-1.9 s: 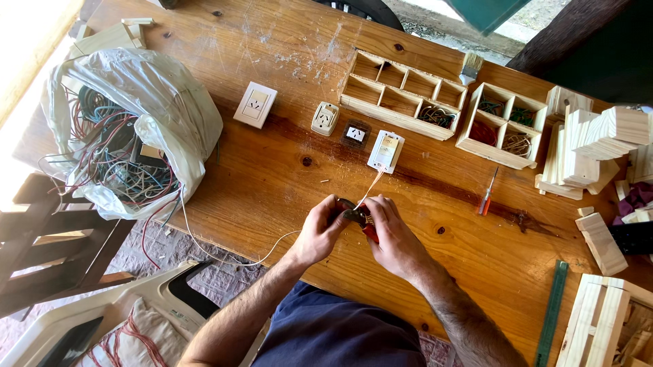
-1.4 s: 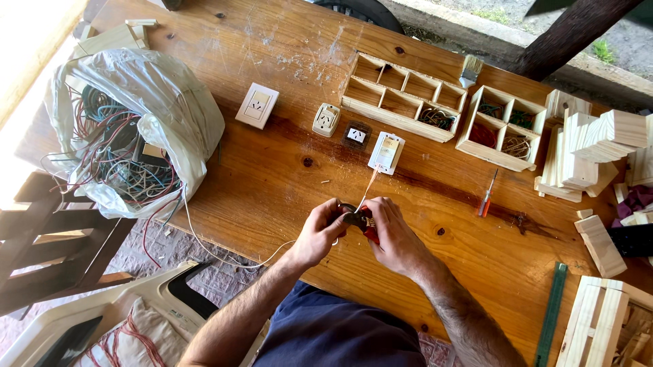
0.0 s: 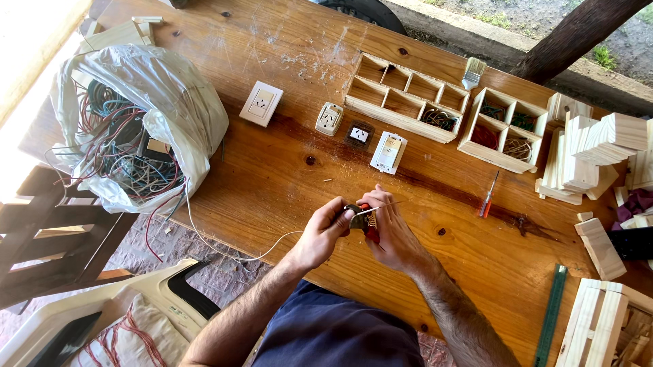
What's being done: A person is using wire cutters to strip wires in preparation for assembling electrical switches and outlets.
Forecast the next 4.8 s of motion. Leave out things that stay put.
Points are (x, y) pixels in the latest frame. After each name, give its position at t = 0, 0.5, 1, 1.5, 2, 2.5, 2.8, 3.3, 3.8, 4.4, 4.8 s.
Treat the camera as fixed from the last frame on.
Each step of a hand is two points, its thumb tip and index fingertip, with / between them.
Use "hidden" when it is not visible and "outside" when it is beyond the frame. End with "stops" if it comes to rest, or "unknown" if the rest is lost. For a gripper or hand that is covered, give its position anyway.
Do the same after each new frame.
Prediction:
right hand: (370, 235)/(356, 204) (375, 236)/(362, 209) (377, 239)/(364, 209) (376, 239)/(368, 212) (375, 235)/(364, 211) (374, 233)/(364, 210) (372, 231)/(361, 209) (367, 232)/(355, 199) (362, 220)/(359, 184) (369, 228)/(358, 200) (370, 225)/(361, 201)

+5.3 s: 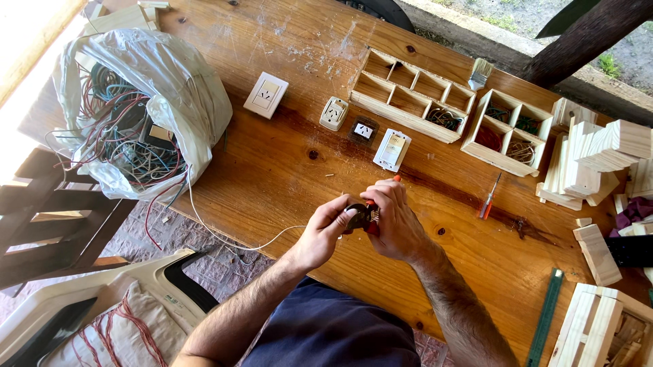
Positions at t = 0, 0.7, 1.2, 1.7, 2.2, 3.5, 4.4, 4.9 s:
red-handled wire cutters: (369, 217) (397, 212) (408, 219) (413, 221) (413, 222) (418, 223) stops
long white wire: (239, 247) (233, 244) (197, 188) (205, 171) stops
short white wire piece: hidden (326, 182) (326, 182) (326, 182) (326, 189) (367, 191) (352, 206) (360, 205)
left hand: (355, 207)/(360, 221) (329, 201)/(335, 197) (272, 165)/(274, 155) (317, 197)/(323, 194) (328, 190)/(327, 189) (363, 182)/(366, 162) (349, 212)/(357, 186) (357, 209)/(359, 197)
right hand: (366, 220)/(361, 194) (398, 220)/(397, 193) (408, 240)/(417, 206) (408, 238)/(420, 206) (402, 235)/(418, 203) (365, 203)/(363, 201) (345, 212)/(350, 208) (357, 209)/(359, 209)

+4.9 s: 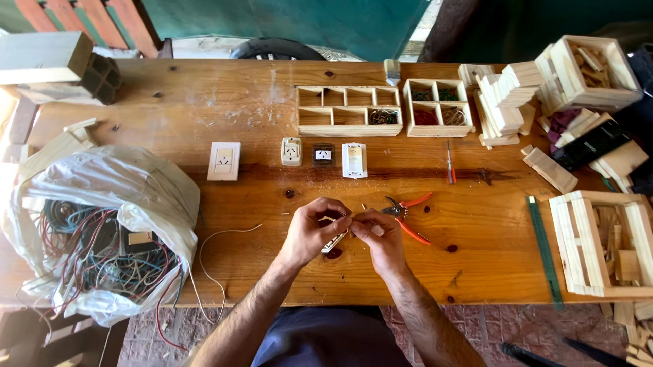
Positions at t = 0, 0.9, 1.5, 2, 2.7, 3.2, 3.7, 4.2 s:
short white wire piece: (352, 218) (337, 213) (338, 214) (338, 215) (340, 218) (332, 213) stops
left hand: (351, 223)/(347, 212) (332, 201)/(326, 207) (333, 204)/(328, 207) (333, 206)/(326, 209) (332, 205)/(325, 209) (325, 202)/(320, 205) (324, 201)/(320, 204) (317, 197)/(313, 202)
right hand: (350, 223)/(352, 222) (345, 211)/(343, 225) (341, 218)/(343, 221) (339, 222)/(342, 220) (346, 212)/(340, 228) (340, 219)/(341, 226) (337, 222)/(341, 220) (337, 211)/(330, 225)

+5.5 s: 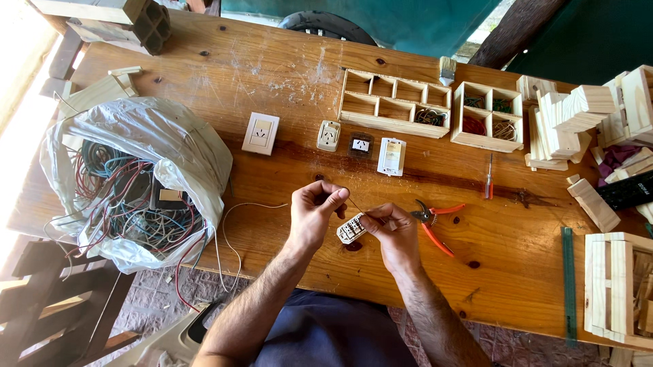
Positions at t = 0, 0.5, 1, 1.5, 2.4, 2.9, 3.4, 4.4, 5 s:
short white wire piece: (357, 206) (363, 207) (364, 207) (364, 203) (394, 227) (396, 237) (407, 226) (410, 240) (405, 242)
cream triple socket module: (352, 228) (352, 228) (352, 228) (352, 228) (357, 229) (360, 221) (371, 212) (379, 221) (376, 225)
left hand: (347, 189)/(345, 195) (354, 190)/(350, 196) (354, 190)/(350, 196) (341, 178)/(339, 186) (350, 227)/(368, 232) (357, 231)/(362, 214) (363, 224)/(366, 206) (366, 231)/(370, 216) (364, 235)/(368, 219)
right hand: (361, 218)/(367, 216) (369, 215)/(368, 215) (365, 218)/(373, 215) (371, 224)/(380, 209) (405, 240)/(407, 233) (415, 242)/(413, 238) (426, 239)/(432, 231) (419, 250)/(428, 243) (413, 251)/(423, 244)

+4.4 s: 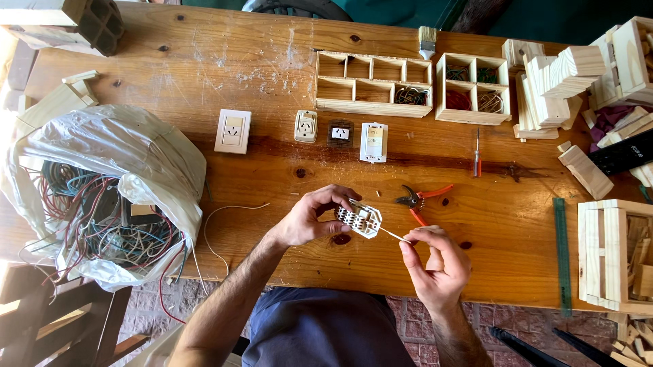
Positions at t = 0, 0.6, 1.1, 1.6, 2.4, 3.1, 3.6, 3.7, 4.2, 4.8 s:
short white wire piece: (393, 234) (387, 238) (385, 241) (387, 243) (377, 240) (376, 242) (373, 241) stops
cream triple socket module: (359, 218) (356, 223) (355, 229) (355, 230) (355, 232) (354, 234) (354, 233) (353, 233) (349, 230) (348, 230)
left hand: (347, 229)/(351, 212) (346, 233)/(348, 216) (346, 239)/(349, 220) stops
right hand: (403, 244)/(412, 237) (396, 246)/(406, 238) (394, 249)/(402, 245) (393, 247)/(402, 244) (383, 247)/(390, 244) (379, 248)/(391, 245) (375, 245)/(378, 246) (377, 243)/(376, 246) (374, 240)/(376, 235) (374, 240)/(375, 238)

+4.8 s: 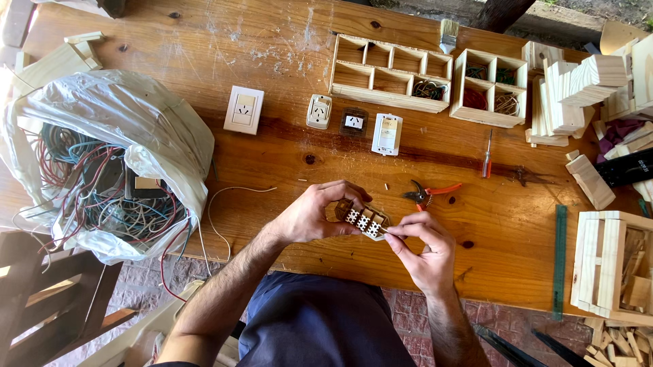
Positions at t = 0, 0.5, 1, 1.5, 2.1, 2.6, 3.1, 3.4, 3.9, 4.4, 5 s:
short white wire piece: (384, 230) (397, 229) (394, 234) (385, 238) (403, 206) (401, 211) (396, 216) (394, 217) (384, 214) (365, 209) (352, 224)
cream triple socket module: (366, 221) (371, 226) (368, 231) (363, 244) (378, 205) (379, 205) (376, 210) (372, 214) (367, 208) (352, 197) (352, 205)
left hand: (362, 234)/(364, 207) (356, 225)/(365, 216) (356, 224)/(360, 225) (352, 247)/(363, 234) (356, 196)/(360, 189) (371, 212)/(371, 195) (367, 217)/(368, 199) (366, 222)/(368, 206) (356, 211)/(357, 195) (347, 195)/(353, 184) (351, 197)/(361, 192)
right hand: (388, 233)/(390, 230) (394, 233)/(399, 228) (391, 239)/(396, 233) (384, 241)/(387, 235) (399, 210)/(403, 203) (393, 213)/(399, 208) (391, 220)/(397, 216) (389, 221)/(393, 215) (383, 218)/(388, 206) (368, 218)/(376, 199) (361, 221)/(362, 203)

